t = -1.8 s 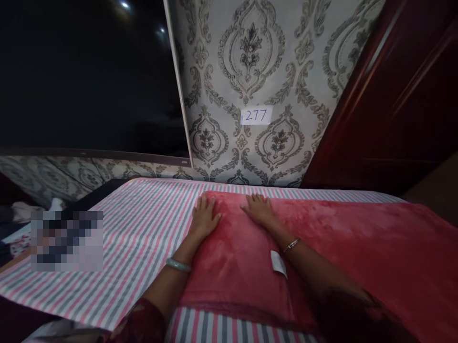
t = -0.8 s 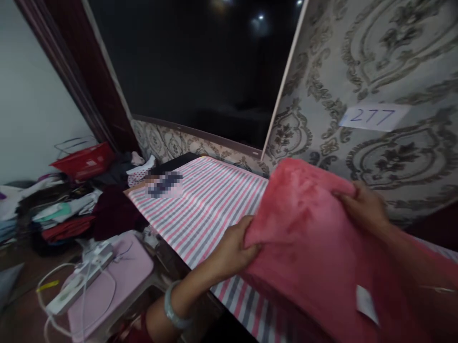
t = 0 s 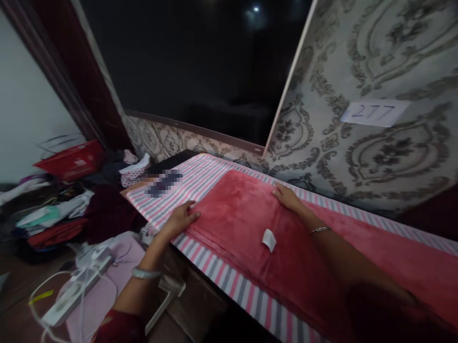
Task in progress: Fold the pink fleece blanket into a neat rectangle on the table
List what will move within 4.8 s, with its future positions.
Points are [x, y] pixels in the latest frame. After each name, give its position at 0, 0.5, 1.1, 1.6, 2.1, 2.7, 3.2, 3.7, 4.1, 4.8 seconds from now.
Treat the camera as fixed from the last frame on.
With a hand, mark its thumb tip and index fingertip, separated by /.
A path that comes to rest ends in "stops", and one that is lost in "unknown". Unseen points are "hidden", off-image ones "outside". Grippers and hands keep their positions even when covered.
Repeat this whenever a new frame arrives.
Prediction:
pink fleece blanket: [304, 252] [324, 262] [313, 249] [316, 254] [293, 235] [336, 249] [345, 241] [366, 240] [347, 235] [308, 245]
left hand: [199, 212]/[195, 202] [273, 237]/[269, 211] [276, 243]/[275, 219] [282, 230]/[273, 210] unknown
right hand: [274, 191]/[274, 184] [320, 243]/[318, 225] [344, 263]/[341, 243] outside outside outside outside outside outside outside

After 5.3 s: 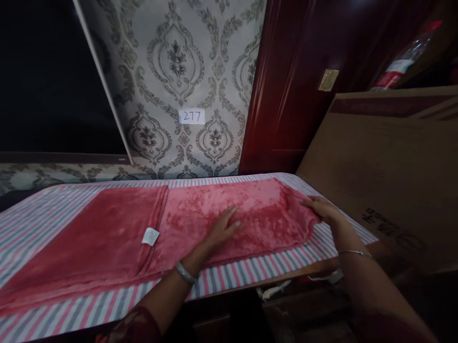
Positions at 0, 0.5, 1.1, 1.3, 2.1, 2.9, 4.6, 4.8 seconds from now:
pink fleece blanket: [179, 229] [174, 227] [169, 230] [169, 228] [167, 229] [169, 234] [169, 225] [170, 225]
left hand: [239, 222]/[238, 208] [200, 198]/[204, 195] [206, 199]/[206, 181] [193, 207]/[193, 193] [194, 194]/[194, 182] unknown

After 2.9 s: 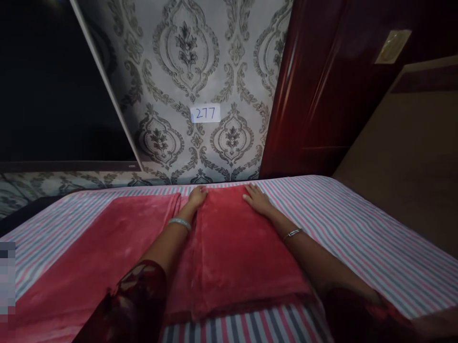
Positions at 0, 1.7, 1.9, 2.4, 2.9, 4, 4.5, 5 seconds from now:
right hand: [244, 196]/[245, 188] [260, 252]/[257, 230] unknown

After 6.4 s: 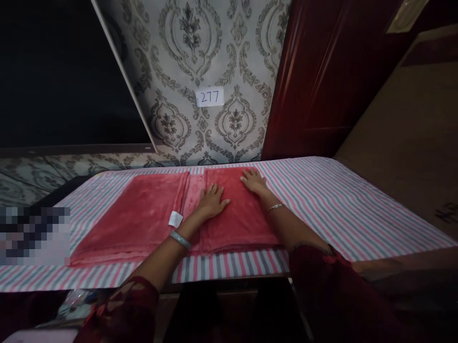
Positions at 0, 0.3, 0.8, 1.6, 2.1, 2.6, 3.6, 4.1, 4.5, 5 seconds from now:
left hand: [228, 199]/[222, 188] [230, 212]/[223, 195] [234, 228]/[229, 206] [213, 249]/[220, 233] [203, 247]/[214, 240] [203, 250]/[215, 238] [196, 253]/[208, 243] [194, 256]/[208, 243] [196, 257]/[207, 246] [198, 257]/[203, 247]
right hand: [241, 177]/[243, 171] [244, 203]/[245, 190] [246, 207]/[247, 193] unknown

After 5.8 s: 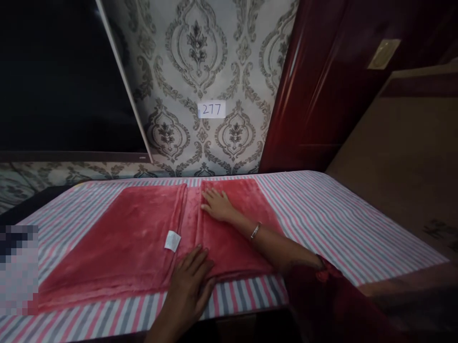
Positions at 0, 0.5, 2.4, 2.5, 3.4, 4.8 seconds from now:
left hand: [209, 277]/[214, 264] [211, 230]/[213, 216] [180, 210]/[179, 206] [178, 206]/[179, 204] [186, 188]/[183, 193] [178, 189]/[180, 185]
right hand: [200, 206]/[200, 194] [223, 209]/[222, 197] [242, 196]/[245, 189] stops

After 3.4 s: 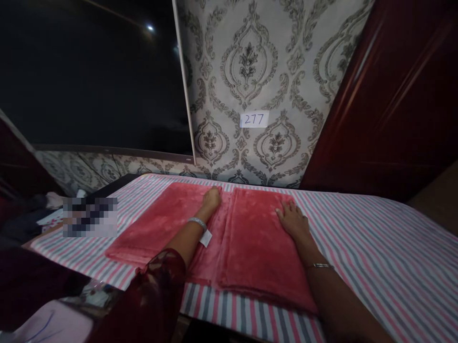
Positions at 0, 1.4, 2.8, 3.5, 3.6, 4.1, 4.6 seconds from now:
left hand: [221, 189]/[217, 193] [214, 188]/[216, 186] [192, 235]/[200, 224] [206, 242]/[208, 246] [208, 246]/[209, 248] [201, 246]/[202, 230] [207, 252]/[209, 231]
right hand: [277, 208]/[282, 201] [279, 209]/[284, 202] [279, 208]/[283, 202] [279, 209]/[284, 202] [279, 209]/[283, 201] [279, 209]/[284, 203] [203, 208]/[207, 196]

